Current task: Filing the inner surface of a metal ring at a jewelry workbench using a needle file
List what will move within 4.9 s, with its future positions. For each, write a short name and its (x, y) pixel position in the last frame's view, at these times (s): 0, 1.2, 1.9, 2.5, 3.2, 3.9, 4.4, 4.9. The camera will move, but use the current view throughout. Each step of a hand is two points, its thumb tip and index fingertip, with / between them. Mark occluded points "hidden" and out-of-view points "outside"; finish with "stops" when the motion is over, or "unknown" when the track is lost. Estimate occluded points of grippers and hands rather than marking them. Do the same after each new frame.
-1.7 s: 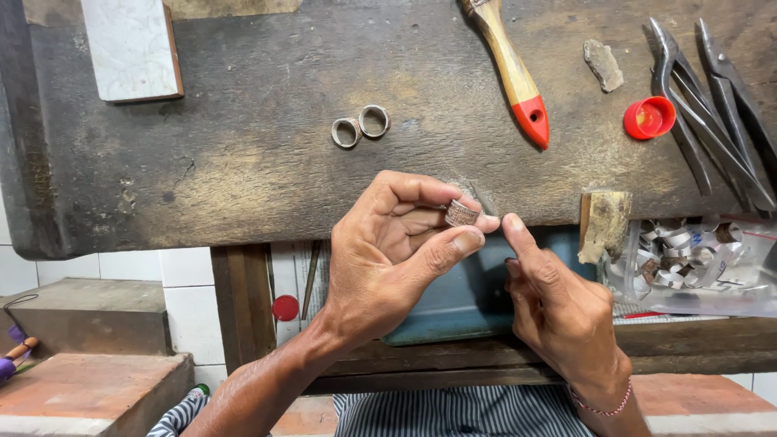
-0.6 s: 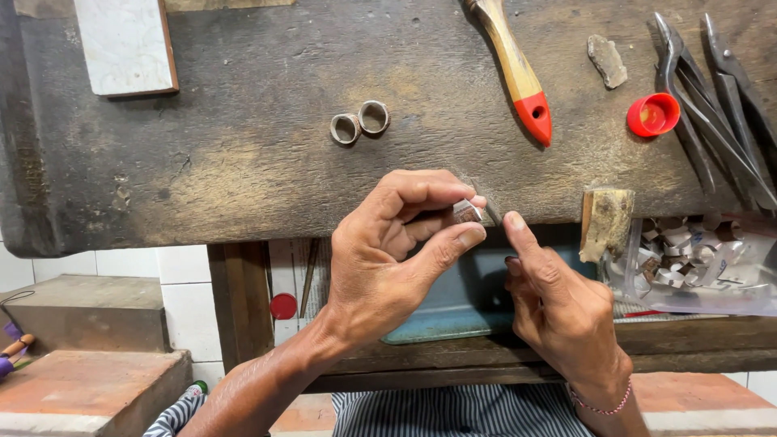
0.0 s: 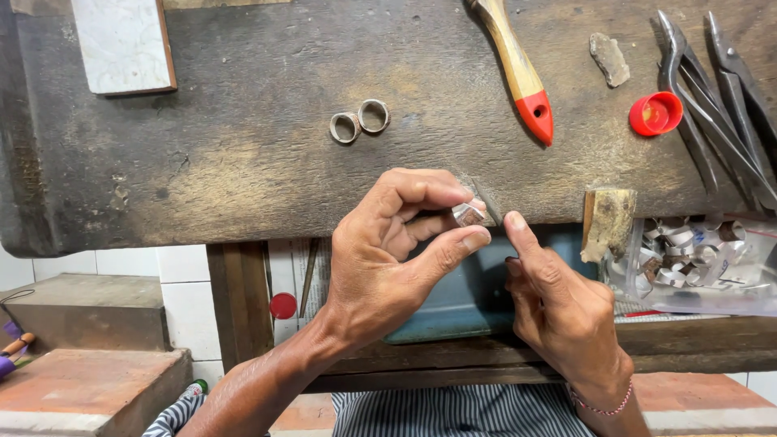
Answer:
wide patterned silver ring: (469, 214) (468, 218) (466, 219) (458, 221) stops
thin metal needle file: (493, 211) (507, 204) (507, 206) (494, 239) (478, 233) (477, 224) (482, 229) (485, 236)
left hand: (478, 241)/(458, 202) (484, 239)/(466, 229) (460, 229)/(464, 220) (463, 226)/(459, 207) (423, 210)/(450, 217) (451, 221)/(453, 216) (452, 221)/(446, 220) (456, 230)/(452, 210)
right hand: (517, 263)/(518, 225) (543, 263)/(531, 227) (549, 263)/(524, 231) (560, 279)/(519, 260) (549, 262)/(493, 240) (542, 256)/(488, 233) (559, 263)/(496, 242) (579, 284)/(512, 258)

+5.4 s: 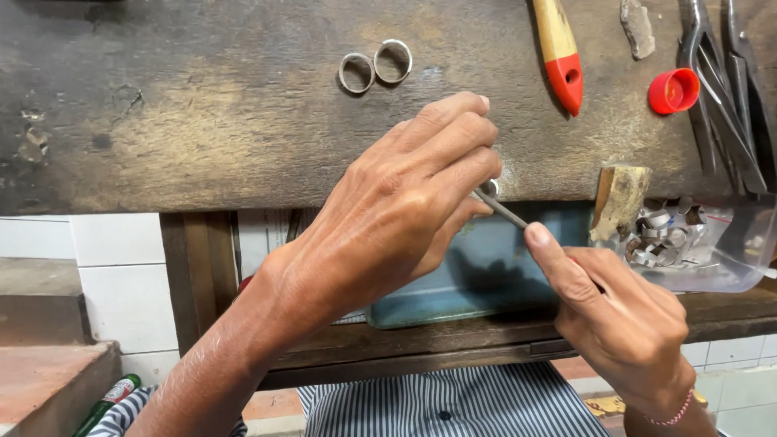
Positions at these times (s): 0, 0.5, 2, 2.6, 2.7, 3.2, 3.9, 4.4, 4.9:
thin metal needle file: (505, 211) (500, 209) (485, 189) (502, 211) (498, 201) (495, 194) (504, 208) (496, 196) (498, 208)
left hand: (483, 202)/(491, 176) (483, 205)/(493, 176) (477, 197)/(491, 180) (479, 207)/(485, 180) (483, 203)/(490, 178) (500, 204)/(487, 179) (488, 199)/(477, 182) (490, 200)/(482, 180) (481, 202)/(481, 183)
right hand: (600, 254)/(537, 233) (585, 263)/(529, 228) (562, 224)/(502, 200) (605, 263)/(534, 236) (580, 242)/(522, 214) (581, 230)/(529, 210) (605, 261)/(536, 228) (573, 234)/(520, 209) (578, 252)/(523, 224)

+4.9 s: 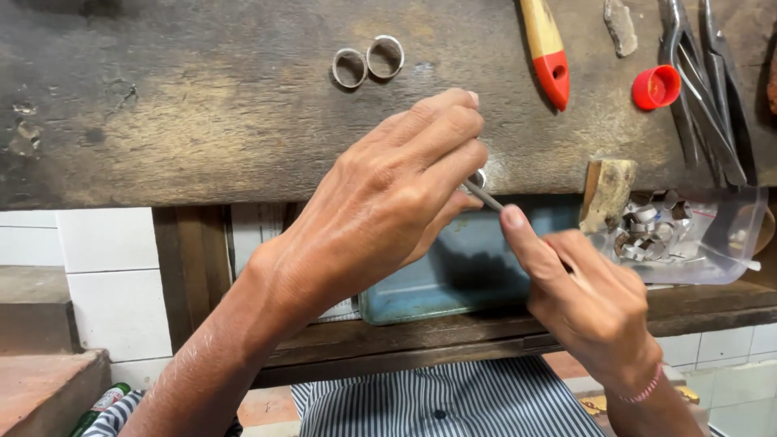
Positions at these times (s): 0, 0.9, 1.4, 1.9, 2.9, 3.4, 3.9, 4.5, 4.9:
wide patterned silver ring: (476, 180) (467, 178) (473, 179) (468, 180) (562, 200) (554, 193) (537, 197) (535, 214) (542, 176)
thin metal needle file: (488, 199) (503, 187) (482, 179) (478, 178) (546, 182) (535, 206) (533, 198) (514, 222) (508, 216)
left hand: (471, 192)/(469, 172) (478, 213)/(482, 155) (473, 189)/(472, 167) (472, 187)/(468, 169) (560, 216)/(570, 181) (544, 220)/(553, 174) (531, 225)/(548, 172) (557, 252)/(529, 229) (539, 219)/(544, 185)
right hand: (566, 241)/(512, 214) (583, 232)/(538, 210) (555, 204)/(504, 186) (553, 203)/(500, 184) (593, 222)/(585, 191) (576, 258)/(572, 223) (560, 252)/(566, 214) (535, 246)/(533, 209) (530, 246)/(527, 209)

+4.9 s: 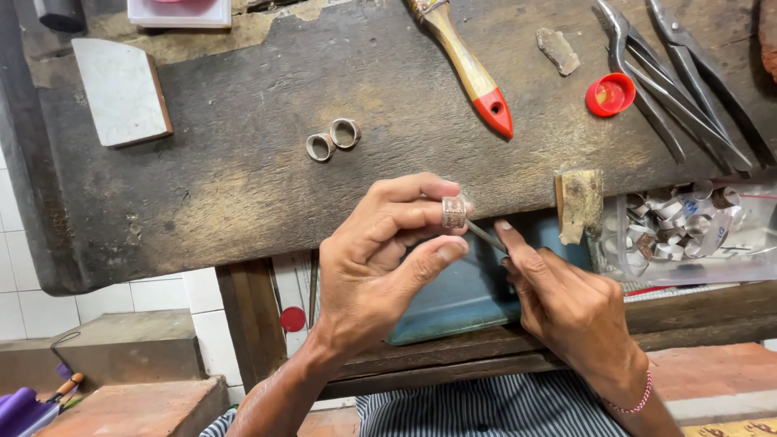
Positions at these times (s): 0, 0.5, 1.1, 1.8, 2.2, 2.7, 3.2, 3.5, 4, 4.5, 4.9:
wide patterned silver ring: (454, 212) (454, 205) (449, 207) (434, 200) (439, 201) (441, 201) (436, 202) (434, 203) (438, 205) stops
left hand: (458, 247)/(457, 220) (453, 236)/(456, 214) (449, 228)/(446, 214) (442, 228)/(428, 182) (439, 228)/(429, 182) (446, 231)/(432, 186) (443, 229)/(429, 186) (441, 225)/(431, 187) (442, 232)/(431, 186) (445, 234)/(437, 188) (448, 233)/(440, 190)

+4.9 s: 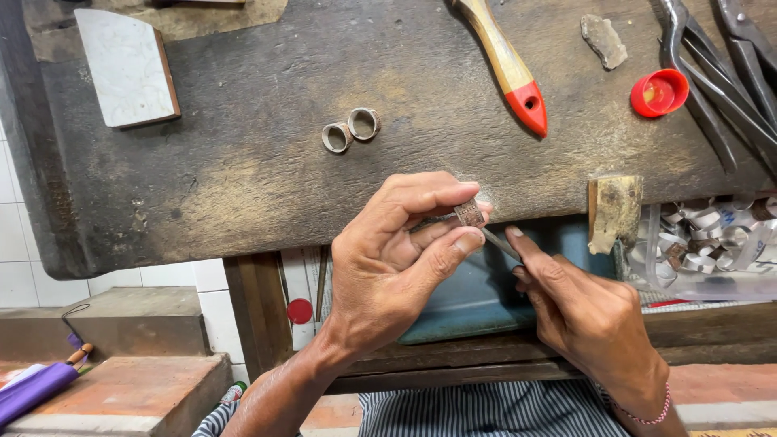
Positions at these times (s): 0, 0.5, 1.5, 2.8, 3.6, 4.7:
wide patterned silver ring: (469, 214) (470, 211) (473, 210) (443, 212) (428, 218) (409, 235)
thin metal needle file: (500, 243) (501, 245) (501, 247) (505, 239) (498, 225) (481, 244)
left hand: (473, 240)/(468, 192) (471, 240)/(460, 184) (473, 240)/(461, 188) (435, 213)/(455, 185) (443, 227)/(428, 201) (392, 218)/(407, 226)
right hand: (530, 274)/(516, 241) (526, 273)/(515, 244) (521, 276)/(511, 242) (534, 280)/(531, 243) (545, 269)/(525, 239) (560, 277)/(502, 259)

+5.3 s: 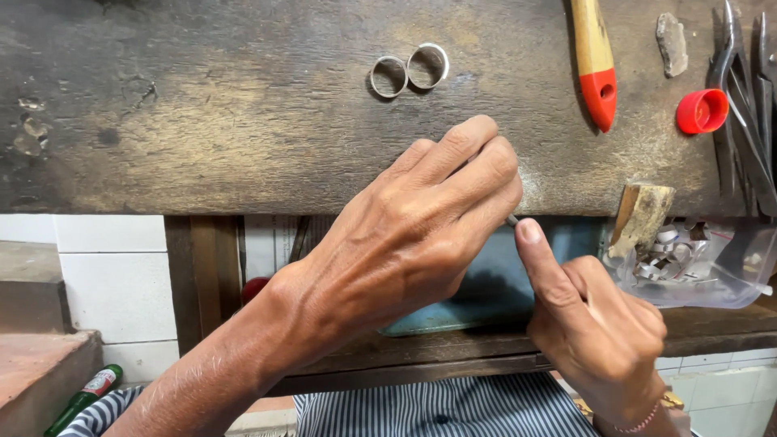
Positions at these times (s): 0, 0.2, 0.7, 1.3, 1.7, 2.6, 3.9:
thin metal needle file: (512, 221) (520, 218) (517, 214) (529, 218) hidden hidden (529, 225)
left hand: (500, 196)/(492, 204) (484, 189)/(499, 192) (487, 185)/(504, 184) (502, 191)/(503, 189) stops
right hand: (583, 269)/(531, 230) (597, 254)/(543, 228) (581, 248)/(530, 220) (617, 263)/(558, 235) (576, 244)/(530, 217) (584, 252)/(521, 219) (622, 271)/(567, 246)

